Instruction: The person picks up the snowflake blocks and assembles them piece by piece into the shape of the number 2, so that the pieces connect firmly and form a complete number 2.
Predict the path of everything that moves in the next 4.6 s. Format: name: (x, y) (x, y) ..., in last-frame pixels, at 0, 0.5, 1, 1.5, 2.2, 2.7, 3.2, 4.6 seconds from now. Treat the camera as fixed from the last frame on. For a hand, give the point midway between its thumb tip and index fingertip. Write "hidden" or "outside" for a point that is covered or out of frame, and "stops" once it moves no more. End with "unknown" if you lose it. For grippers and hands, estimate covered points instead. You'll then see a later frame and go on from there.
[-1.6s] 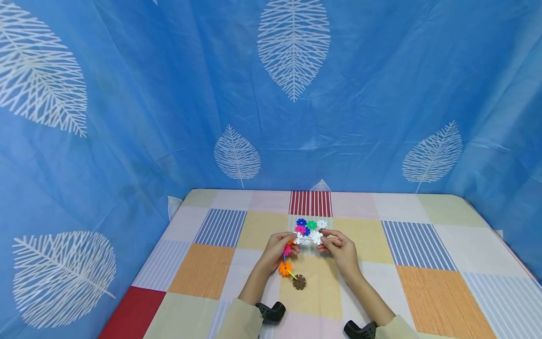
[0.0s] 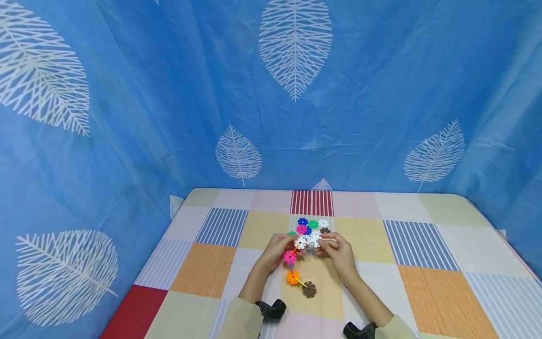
multicolored snowflake block chain: (290, 257) (288, 257) (284, 266) stops
white snowflake block: (314, 241) (313, 241) (308, 244) (306, 241) (305, 242) (305, 242) (306, 243) (299, 240)
brown snowflake block: hidden hidden hidden (331, 246) (324, 241) (315, 245) (314, 246) (307, 239)
right hand: (322, 240) (320, 241) (316, 244) (335, 237) (329, 244) (319, 249) (318, 250) (322, 239)

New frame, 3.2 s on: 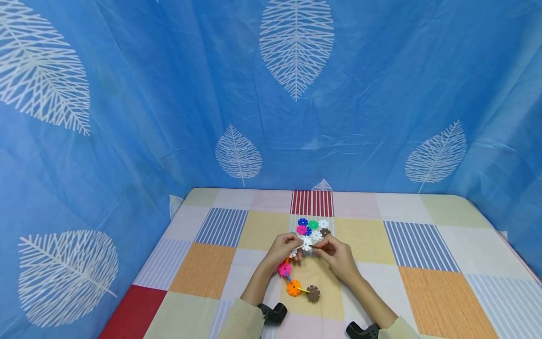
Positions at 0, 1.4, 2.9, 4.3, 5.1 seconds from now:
multicolored snowflake block chain: (285, 269) (284, 269) (285, 279) stops
white snowflake block: (307, 243) (299, 240) (291, 246) stops
brown snowflake block: (314, 247) (308, 239) (299, 243) (297, 245) hidden
white snowflake block: (316, 235) (317, 241) (307, 242) stops
right hand: (319, 250) (322, 239) (313, 238) (321, 244) (321, 244)

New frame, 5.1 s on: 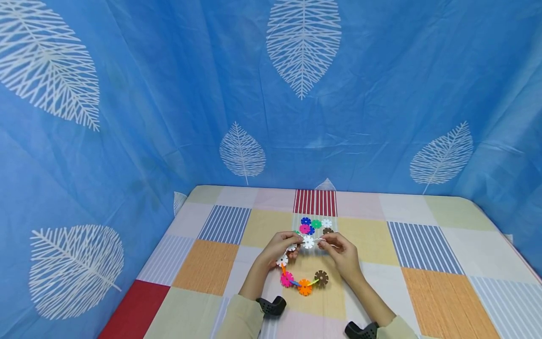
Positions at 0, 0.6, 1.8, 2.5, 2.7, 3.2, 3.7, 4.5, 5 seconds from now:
multicolored snowflake block chain: (287, 279) (286, 281) (289, 280) (288, 281) (289, 281) (289, 282) (290, 283) (284, 285) (275, 288)
white snowflake block: (292, 247) (291, 249) (292, 247) (289, 249) (289, 249) (289, 250) (289, 252) (276, 252) (269, 255)
white snowflake block: (308, 242) (308, 245) (308, 243) (304, 243) (304, 242) (304, 244) (304, 245) (291, 243) (284, 246)
white snowflake block: (318, 240) (317, 246) (315, 242) (312, 240) (312, 240) (312, 241) (312, 242) (298, 238) (290, 242)
brown snowflake block: (328, 231) (328, 231) (328, 231) (328, 233) (327, 234) (321, 240) (321, 240) (306, 236) (298, 238)
left hand: (305, 243) (306, 244) (306, 243) (304, 243) (304, 242) (305, 244) (305, 244) (291, 244) (285, 246)
right hand: (324, 243) (322, 249) (320, 241) (332, 233) (330, 231) (325, 239) (324, 241) (317, 234) (301, 240)

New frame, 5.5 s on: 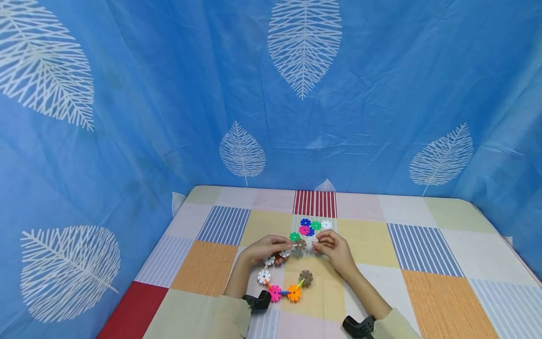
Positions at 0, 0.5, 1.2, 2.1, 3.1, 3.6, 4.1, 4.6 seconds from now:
brown snowflake block: (301, 245) (301, 246) (301, 249) (300, 251) (288, 240) (290, 242) stops
white snowflake block: (312, 242) (311, 242) (311, 245) (308, 248) (293, 235) (298, 237) stops
green snowflake block: (295, 236) (295, 236) (295, 236) (295, 236) (296, 235) (310, 233) (307, 235) (306, 237)
right hand: (317, 242) (316, 243) (316, 246) (311, 251) (297, 237) (314, 233) (312, 235) (311, 237)

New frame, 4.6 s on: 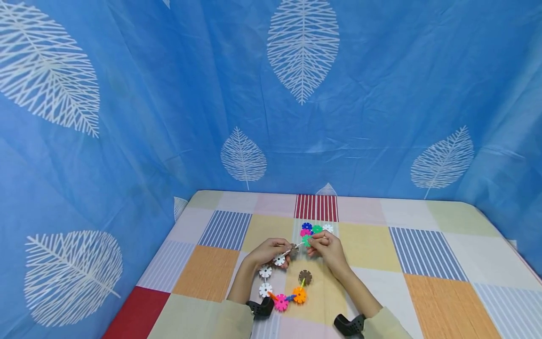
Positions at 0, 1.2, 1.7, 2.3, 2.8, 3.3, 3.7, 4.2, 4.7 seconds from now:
multicolored snowflake block chain: (281, 302) (281, 301) (280, 300) (280, 301) (281, 301) (282, 302) (280, 301) (280, 258) (281, 251)
white snowflake block: (266, 271) (264, 270) (263, 269) (264, 269) (266, 269) (268, 269) (269, 268) (297, 233) (304, 240)
brown snowflake block: hidden hidden hidden hidden hidden hidden hidden (305, 235) (310, 246)
white snowflake block: (279, 260) (277, 257) (275, 256) (276, 256) (278, 257) (281, 258) (284, 258) (313, 237) (315, 252)
white snowflake block: hidden hidden hidden hidden hidden hidden hidden (321, 240) (320, 260)
brown snowflake block: (294, 249) (291, 245) (287, 242) (289, 243) (292, 245) (295, 247) (297, 250) (329, 242) (324, 267)
white snowflake block: (301, 245) (298, 240) (293, 237) (295, 237) (298, 240) (301, 243) (306, 247) (337, 246) (330, 275)
green snowflake block: (307, 241) (304, 236) (299, 233) (301, 234) (304, 236) (307, 240) (314, 247) (346, 250) (336, 281)
white snowflake block: (328, 228) (328, 228) (337, 230) (348, 232) (386, 241) (365, 239) stops
pink snowflake block: (305, 233) hidden (309, 233) (338, 240) (365, 248) stops
blue snowflake block: (307, 226) (307, 226) (305, 227) (326, 231) (357, 240) stops
green snowflake block: (318, 229) (318, 229) (327, 230) (339, 230) (353, 234) (369, 238) stops
blue snowflake block: hidden hidden (312, 236) hidden hidden (371, 250) stops
left hand: (294, 252) (291, 248) (289, 246) (290, 247) (293, 248) (296, 249) (296, 248) (286, 235) (288, 240)
right hand: (312, 240) (315, 236) (305, 230) (327, 238) (358, 241) (312, 234) (305, 250) (336, 248) (329, 270)

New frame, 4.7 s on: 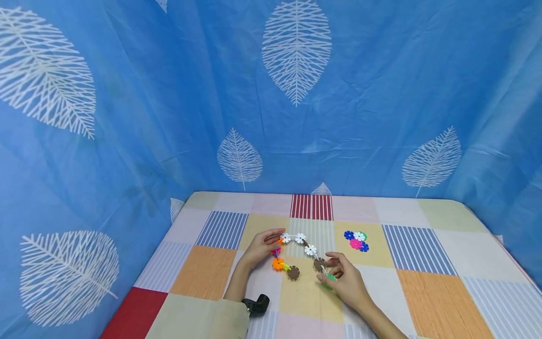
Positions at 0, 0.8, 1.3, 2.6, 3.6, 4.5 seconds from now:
multicolored snowflake block chain: (277, 250) (290, 232) (293, 232) (302, 228) stops
white snowflake block: (300, 238) (316, 236) (318, 239) (324, 243) stops
brown snowflake block: (306, 244) (318, 242) (319, 246) (321, 250) stops
white snowflake block: (310, 250) (319, 249) stops
brown snowflake block: (319, 265) (319, 265) (311, 269) (309, 269) (310, 266) (313, 267)
white snowflake block: (325, 272) (319, 273) (310, 275) (303, 274) (305, 272) (308, 272)
green snowflake block: (331, 278) (319, 282) (308, 285) (298, 281) (301, 278) (303, 279)
white snowflake block: (359, 236) (359, 236) (359, 236) (359, 237) (339, 255) (313, 277)
left hand: (284, 239) (285, 236) (287, 239) (287, 243) (303, 280) (306, 279)
right hand: (324, 267) (317, 279) (311, 281) (359, 241) (340, 258) (316, 282)

